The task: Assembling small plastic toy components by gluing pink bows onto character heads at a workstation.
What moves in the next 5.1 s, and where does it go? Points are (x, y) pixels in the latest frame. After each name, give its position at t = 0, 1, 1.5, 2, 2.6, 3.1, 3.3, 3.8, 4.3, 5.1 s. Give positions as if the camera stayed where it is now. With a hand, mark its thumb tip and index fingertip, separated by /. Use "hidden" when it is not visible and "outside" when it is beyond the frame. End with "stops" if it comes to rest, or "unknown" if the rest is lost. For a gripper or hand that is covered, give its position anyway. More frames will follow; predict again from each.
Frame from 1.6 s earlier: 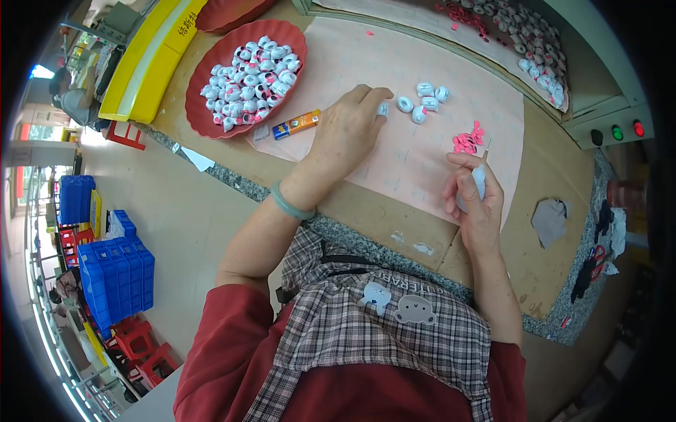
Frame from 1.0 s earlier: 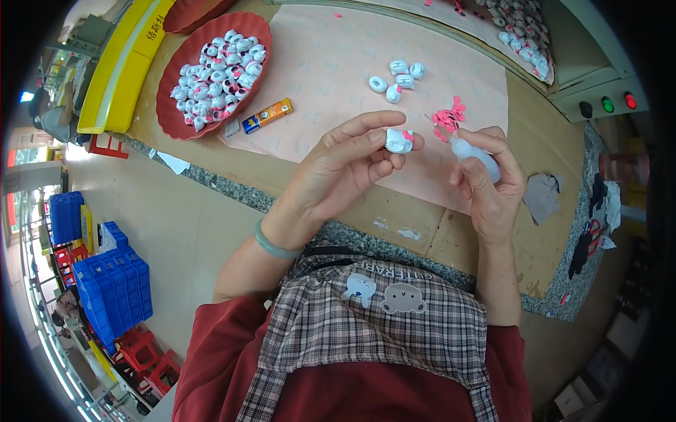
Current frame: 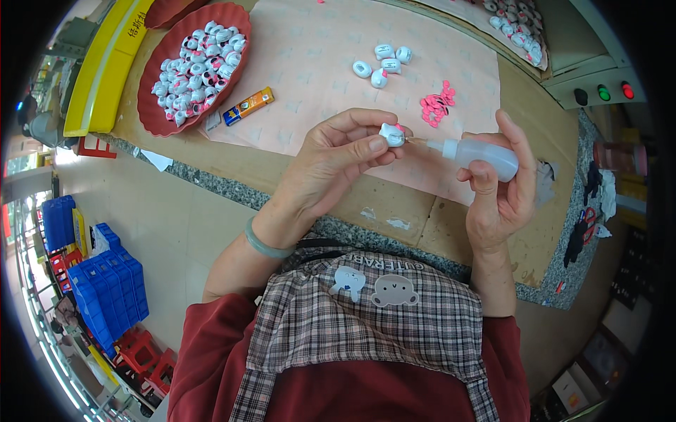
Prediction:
translucent glue bottle with needle tip: (481, 158) (477, 154) (473, 153) (482, 154) (478, 155) (474, 154) (475, 153) (492, 122) (454, 132) (442, 128)
white toy cat head with pink bow: (392, 135) (386, 129) (392, 132) (386, 131) (381, 128) (387, 131) (385, 132) (360, 124) (350, 122) (351, 126)
left hand: (380, 138)/(392, 116) (376, 133)/(386, 111) (379, 133)/(393, 114) (371, 130)/(389, 110) (365, 130)/(384, 108) (368, 132)/(388, 110) (367, 133)/(388, 113) (345, 129)/(364, 106) (333, 124)/(352, 104) (335, 129)/(355, 109)
right hand: (479, 162)/(500, 114) (475, 155)/(495, 115) (470, 154)/(488, 114) (482, 157)/(499, 115) (475, 157)/(496, 117) (470, 156)/(487, 114) (473, 156)/(490, 115) (477, 121)/(489, 106) (443, 130)/(445, 119) (439, 125)/(439, 114)

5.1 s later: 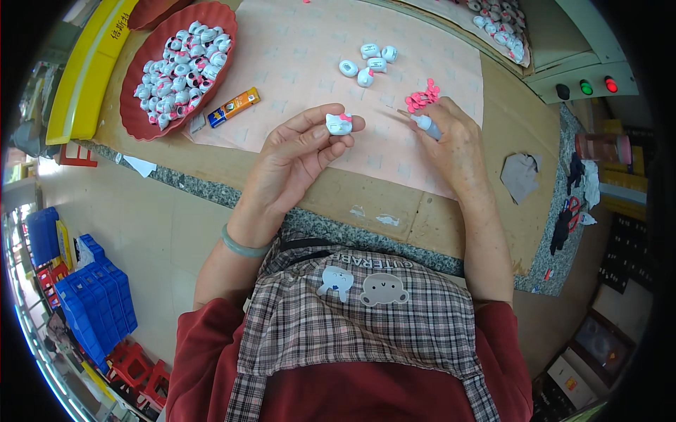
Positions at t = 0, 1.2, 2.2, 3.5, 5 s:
translucent glue bottle with needle tip: (428, 126) (439, 150) (417, 156) (421, 146) (424, 143)
white toy cat head with pink bow: (339, 124) (385, 151) (375, 151) (373, 142) hidden
tiny pink toy sunglasses: hidden (391, 160) hidden (374, 148) hidden
left hand: (324, 128)/(342, 108) (376, 153)/(385, 134) (379, 159)/(380, 139) (357, 143)/(373, 120) (244, 71)/(248, 44)
right hand: (424, 123)/(424, 111) (402, 161)/(409, 152) (386, 157)/(403, 138) (388, 148)/(381, 132) (410, 128)/(394, 122)

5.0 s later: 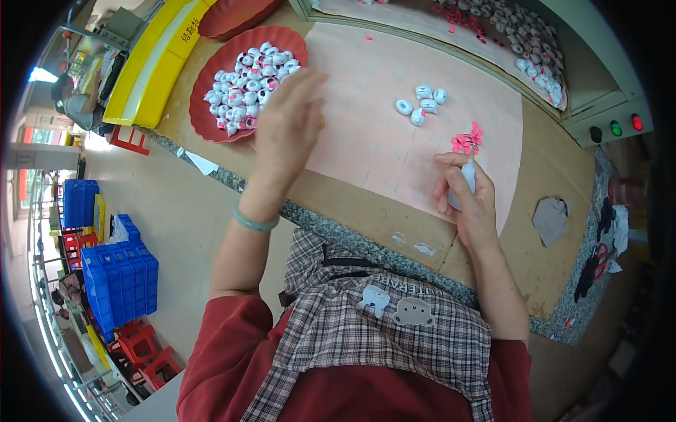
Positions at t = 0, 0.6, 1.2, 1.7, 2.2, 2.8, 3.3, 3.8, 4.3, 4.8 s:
translucent glue bottle with needle tip: (464, 181) (463, 185) (485, 173) (505, 178) (499, 187) (495, 186) (492, 187) (498, 187) (495, 187) (492, 185)
white toy cat head with pink bow: (404, 107) (397, 117) (414, 156) (424, 166) (425, 171) (419, 166) (424, 172) (420, 169) (414, 165) (420, 167)
left hand: (313, 100)/(318, 76) (399, 125)/(408, 108) (413, 164)/(420, 140) (421, 178)/(428, 150) (421, 180)/(427, 156) (417, 178)/(422, 155) (418, 179)/(427, 159) (410, 174)/(423, 155) stops
right hand: (452, 168)/(439, 160) (456, 171)/(446, 158) (477, 170)/(481, 145) (506, 178)/(520, 142) (500, 192)/(518, 153) (497, 188)/(513, 152) (493, 189)/(509, 152) (501, 191)/(515, 153) (496, 188)/(512, 154) (495, 186)/(508, 151)

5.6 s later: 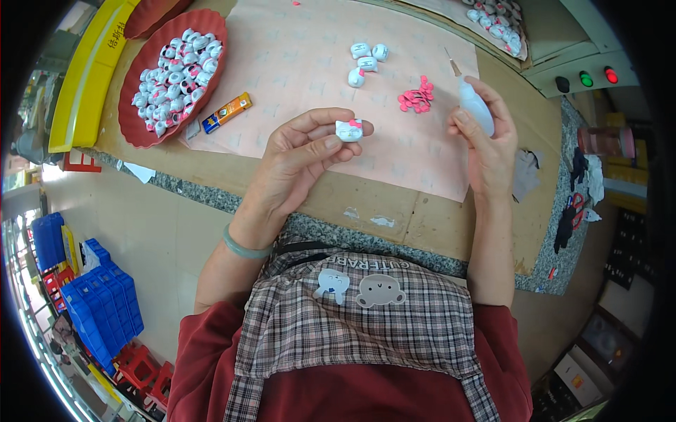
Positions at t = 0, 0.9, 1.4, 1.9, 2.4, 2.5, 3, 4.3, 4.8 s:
translucent glue bottle with needle tip: (475, 108) (435, 122) (433, 129) (446, 132) (457, 130) (465, 127) (436, 143) (417, 151) (416, 153)
white toy cat head with pink bow: (349, 130) (349, 133) (344, 130) (330, 123) (334, 125) (346, 131) (377, 147) (370, 152) (371, 148)
tiny pink toy sunglasses: hidden hidden hidden (420, 133) (420, 126) (422, 127) (389, 157) (377, 158) (377, 156)
left hand: (337, 138)/(351, 112) (337, 139)/(352, 115) (332, 136)/(348, 114) (319, 130)/(332, 106) (321, 131)/(335, 107) (334, 137)/(346, 111) (371, 157)/(379, 131) (370, 159)/(375, 141) (372, 155)/(377, 139)
right hand: (461, 110)/(470, 95) (428, 123)/(428, 110) (425, 132)/(425, 116) (430, 134)/(429, 121) (430, 130)/(429, 123) (430, 129)/(431, 124) (401, 156)/(406, 150) (383, 156)/(394, 140) (382, 150)/(388, 137)

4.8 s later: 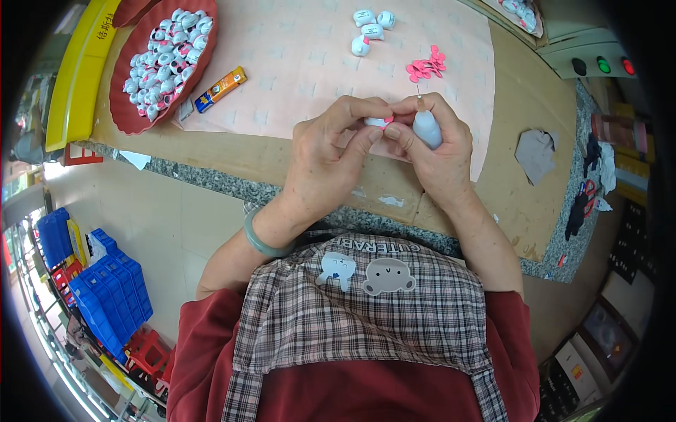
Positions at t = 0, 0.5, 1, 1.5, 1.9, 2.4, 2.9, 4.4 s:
translucent glue bottle with needle tip: (427, 128) (420, 119) (426, 117) (430, 116) (432, 124) (439, 116) (434, 114) (482, 128)
white toy cat head with pink bow: (377, 121) (372, 116) (381, 120) (384, 113) (393, 114) (195, 59) hidden hidden
white toy cat head with pink bow: (360, 45) (360, 45) (360, 45) (360, 45) (360, 45) (360, 45) (360, 45) (373, 106)
left hand: (378, 129)/(384, 112) (374, 124)/(379, 104) (373, 124)/(379, 93) (384, 121)/(386, 94) (392, 122)/(395, 96) (201, 68)/(194, 46) (337, 49)/(336, 28) (359, 109)/(374, 82)
right hand: (390, 124)/(397, 109) (386, 121)/(392, 105) (393, 119)/(390, 109) (393, 111)/(394, 106) (403, 114)/(405, 111) (421, 98)/(406, 92) (409, 103)/(396, 95) (483, 135)/(504, 79)

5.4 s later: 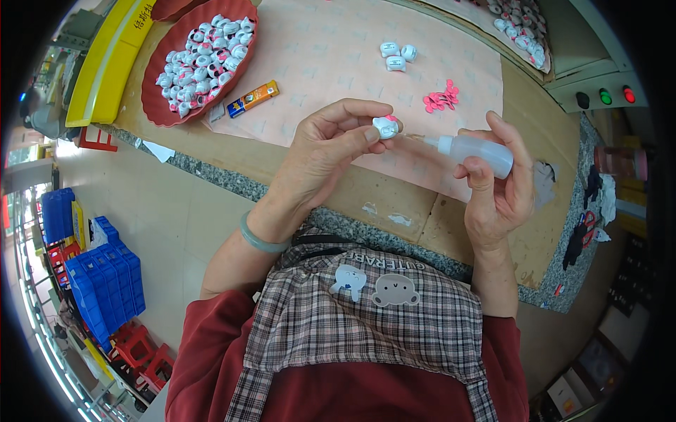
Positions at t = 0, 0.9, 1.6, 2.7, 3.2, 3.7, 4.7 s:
translucent glue bottle with needle tip: (476, 154) (480, 155) (476, 154) (490, 121) (488, 122) (448, 116) (475, 126)
white toy cat head with pink bow: (386, 127) (386, 134) (379, 130) (378, 131) (371, 131) (367, 134) (373, 136)
left hand: (377, 130)/(389, 110) (370, 134)/(389, 117) (362, 132)/(383, 113) (362, 132)/(385, 113) (354, 131)/(376, 114) (350, 134)/(371, 116) (356, 135)/(378, 118)
right hand: (474, 156)/(494, 114) (478, 158)/(496, 115) (474, 155)/(492, 115) (486, 121)/(495, 96) (465, 120)/(468, 108) (439, 116)/(440, 102) (450, 114)/(442, 110)

